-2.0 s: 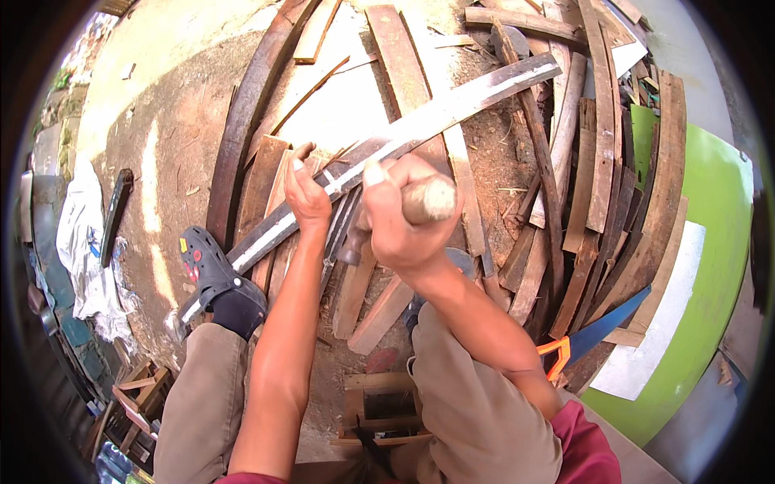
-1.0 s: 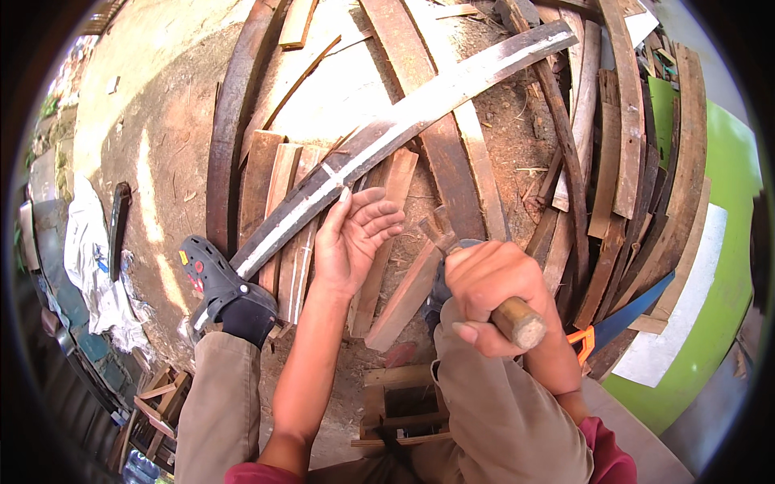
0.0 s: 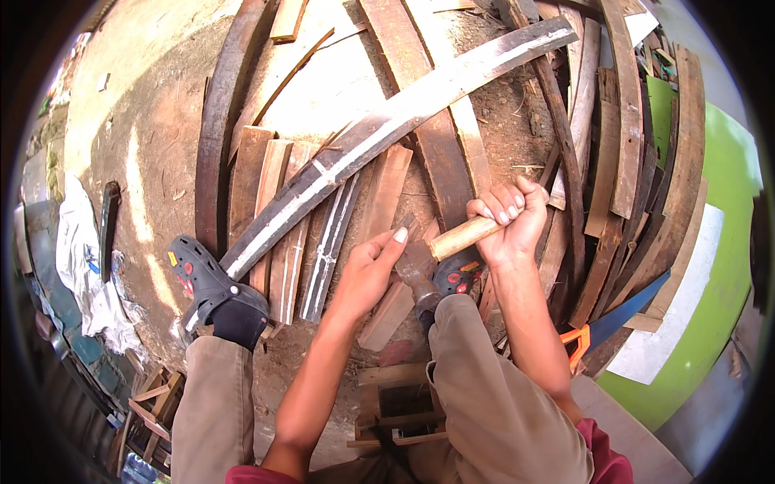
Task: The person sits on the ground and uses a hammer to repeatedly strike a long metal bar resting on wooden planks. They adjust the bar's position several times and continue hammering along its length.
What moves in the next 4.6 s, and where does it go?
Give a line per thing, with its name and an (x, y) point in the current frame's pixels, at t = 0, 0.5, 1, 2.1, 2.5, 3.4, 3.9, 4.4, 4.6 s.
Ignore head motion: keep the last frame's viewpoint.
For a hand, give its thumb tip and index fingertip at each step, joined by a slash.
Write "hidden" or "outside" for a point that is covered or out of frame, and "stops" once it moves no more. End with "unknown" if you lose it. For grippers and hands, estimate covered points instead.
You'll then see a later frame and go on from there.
claw hammer with wooden handle: (458, 240) (481, 97) (496, 82) (503, 122) (513, 144) (510, 155) (443, 240) (451, 250) (451, 246)
long dark bar with white stripe: (373, 138) (373, 137) (369, 139) (370, 156) (375, 168) (339, 197) (328, 196) (335, 190) (335, 190)
left hand: (397, 228)/(407, 232) (320, 149)/(313, 143) (314, 146)/(318, 155) (321, 171)/(320, 144) (319, 179)/(321, 154) (309, 187)/(305, 192) (298, 184)/(291, 169) (383, 213)/(388, 196) (408, 220)/(407, 209)
right hand: (526, 174)/(529, 206) (553, 44)/(544, 63) (568, 25)/(542, 48) (618, 105)/(581, 131) (618, 135)/(585, 164) (507, 158)/(517, 175) (429, 255)/(442, 254) (456, 270)/(450, 225) (461, 270)/(454, 224)

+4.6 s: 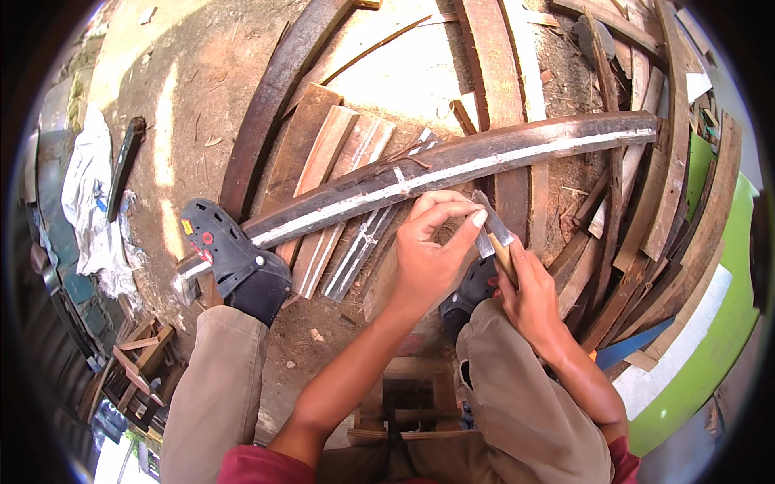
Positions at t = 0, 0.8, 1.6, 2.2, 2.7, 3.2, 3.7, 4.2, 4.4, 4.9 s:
claw hammer with wooden handle: (501, 252) (497, 237) (480, 242) (453, 232) (445, 226) (474, 141) (449, 146) (422, 162) (397, 164) (437, 197)
long dark bar with white stripe: (409, 173) (402, 183) (399, 190) (396, 186) (390, 185) (396, 174) (389, 175) (398, 167) (400, 166) (393, 169)
left hand: (478, 219)/(479, 208) (386, 201)/(366, 169) (388, 210)/(364, 177) (399, 206)/(373, 174) (397, 201)/(371, 168) (373, 160)/(362, 135) (374, 146)/(361, 121) (373, 146)/(364, 124) (368, 148)/(356, 125) (366, 155)/(349, 130)
right hand: (504, 276)/(511, 231) (495, 260)/(503, 234) (500, 282)/(498, 247) (444, 242)/(449, 255) (439, 238)/(469, 247) (481, 149)/(502, 151) (443, 153)/(460, 152) (417, 175)/(449, 177) (365, 162)/(416, 179) (455, 270)/(500, 265)

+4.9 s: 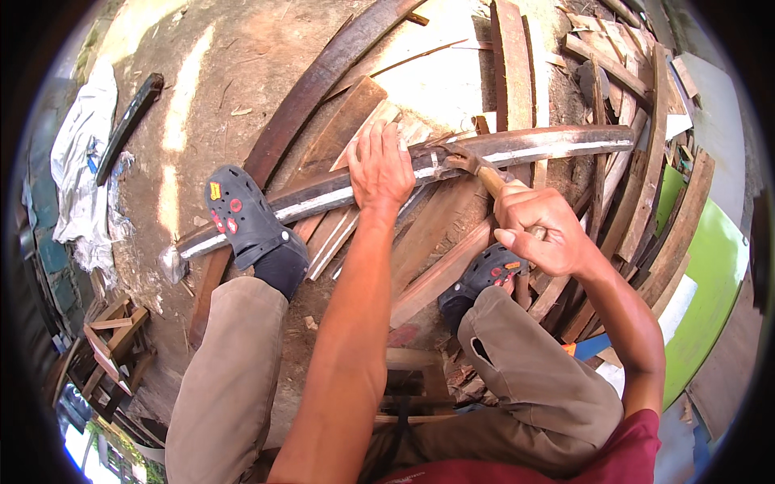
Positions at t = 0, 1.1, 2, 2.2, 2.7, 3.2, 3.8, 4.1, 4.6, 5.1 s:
claw hammer with wooden handle: (492, 181) (464, 106) (459, 102) (464, 108) (526, 197) (587, 263) (618, 434) (604, 462) outside outside
long dark bar with white stripe: (424, 163) (423, 163) (428, 167) (426, 164) (421, 161) (421, 143) (425, 114) (427, 99) (383, 177) (371, 183)
left hand: (402, 147)/(391, 122) (403, 147)/(398, 134) (403, 151)/(399, 145) (409, 148)/(401, 146) (418, 143)/(404, 139) (428, 181)/(403, 142) (394, 151)/(396, 121) (365, 167)/(380, 144) (312, 244)/(314, 237) (328, 240)/(330, 223)
right hand: (502, 236)/(532, 236) (410, 37)/(421, 49) (399, 48)/(414, 61) (406, 55)/(429, 76) (508, 179)/(524, 198) (607, 254)/(590, 249) (634, 463)/(623, 458) (615, 483)/(602, 482) outside outside

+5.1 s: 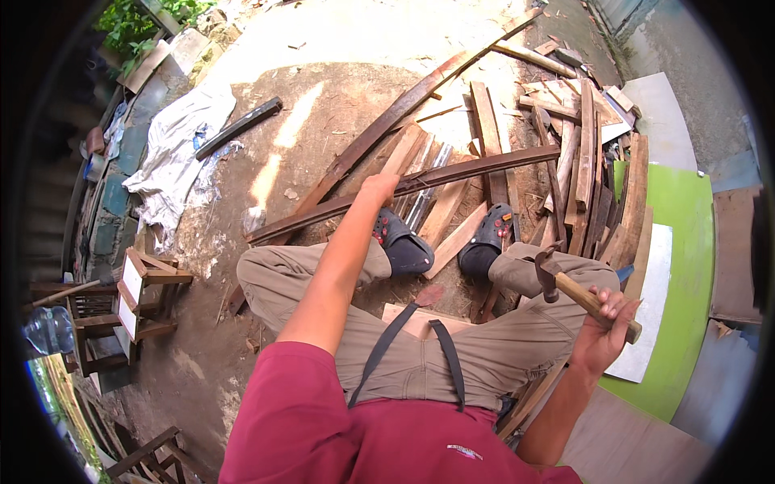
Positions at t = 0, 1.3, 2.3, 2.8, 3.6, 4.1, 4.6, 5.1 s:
claw hammer with wooden handle: (579, 294) (484, 246) (454, 195) (437, 181) (422, 186) (416, 192) (425, 224) (424, 190)
long dark bar with white stripe: (412, 183) (399, 197) stops
left hand: (388, 195)/(390, 186) (376, 211)/(364, 209) (409, 124)/(386, 105) (386, 117)/(366, 106) (367, 125)/(351, 111) (352, 125)/(337, 113) (357, 130)/(343, 116) (370, 117)/(352, 111)
right hand: (635, 308)/(613, 320) (474, 231)/(467, 243) (448, 210)/(444, 203) (431, 195)/(444, 187) (405, 195)/(409, 205) (397, 201)/(399, 212) (414, 228)/(409, 239) (411, 195)/(411, 205)

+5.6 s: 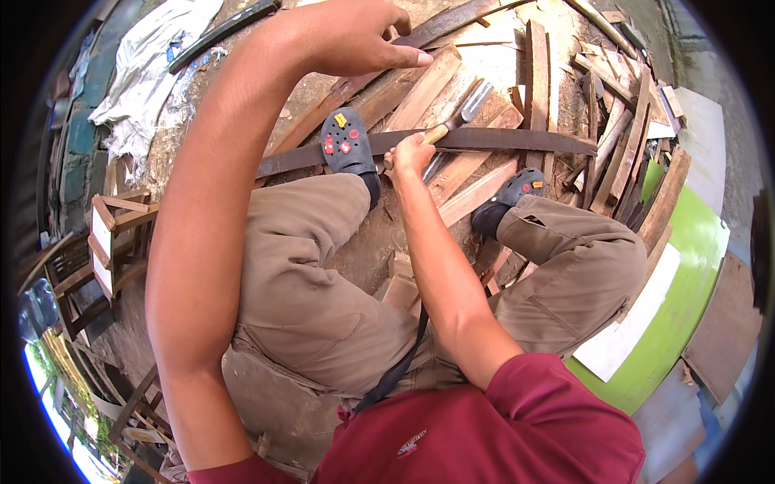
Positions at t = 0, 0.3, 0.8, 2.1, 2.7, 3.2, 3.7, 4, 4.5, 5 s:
claw hammer with wooden handle: (441, 129) (443, 136) (437, 152) (473, 142) (484, 188) (483, 194) (479, 203) (480, 206) (480, 210) (483, 214)
long dark bar with white stripe: (409, 139) (409, 139) (409, 139) (409, 139) (409, 139) (468, 135) (450, 135) (462, 131) (463, 147) (455, 152)
left hand: (436, 59)/(395, 32) (441, 61)/(398, 34) (431, 57)/(388, 28) (435, 58)/(402, 34) (442, 64)/(415, 39) (417, 145)/(409, 112) (405, 156)/(406, 123) (405, 149)/(404, 128) (411, 165)/(408, 155) (409, 163)/(412, 149)
right hand: (420, 131)/(412, 141) (413, 140)/(409, 152) (426, 168)/(426, 172) (466, 154)/(475, 157) (475, 195)/(487, 199) (471, 201)/(472, 203) (473, 208)/(473, 208) (474, 210)/(480, 208) (473, 217)/(480, 218) (475, 221)/(483, 220)

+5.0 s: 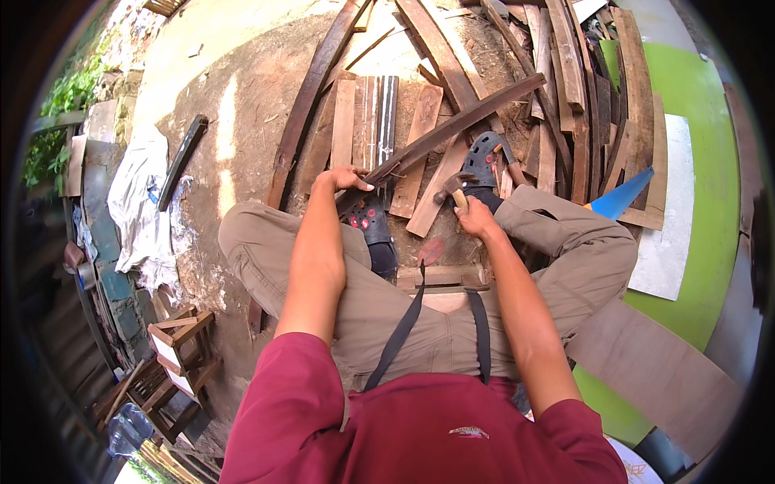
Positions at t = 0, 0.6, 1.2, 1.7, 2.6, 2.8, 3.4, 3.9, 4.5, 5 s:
claw hammer with wooden handle: (459, 197) (456, 194) (453, 158) (443, 150) (465, 177) (463, 180) (450, 185) (451, 180) (428, 180) (417, 181)
long dark bar with white stripe: (402, 157) (376, 148) (386, 150) (386, 150) (372, 156) (379, 157) (401, 156) (396, 152) (395, 158) (395, 159)
left hand: (367, 191)/(368, 176) (364, 172)/(350, 161) (367, 108)/(356, 91) (329, 132)/(324, 115) (364, 172)/(342, 160) (376, 179)/(354, 163) (370, 188)/(354, 173) (371, 183)/(357, 171) (373, 185)/(367, 175) (372, 183)/(368, 173)
right hand: (453, 208)/(463, 202) (452, 206)/(461, 204) (446, 177)/(457, 169) (430, 168)/(435, 175) (454, 192)/(466, 191) (454, 197)/(468, 190) (442, 199)/(458, 197) (446, 190)/(458, 196) (421, 202)/(432, 195) (419, 191)/(420, 193)

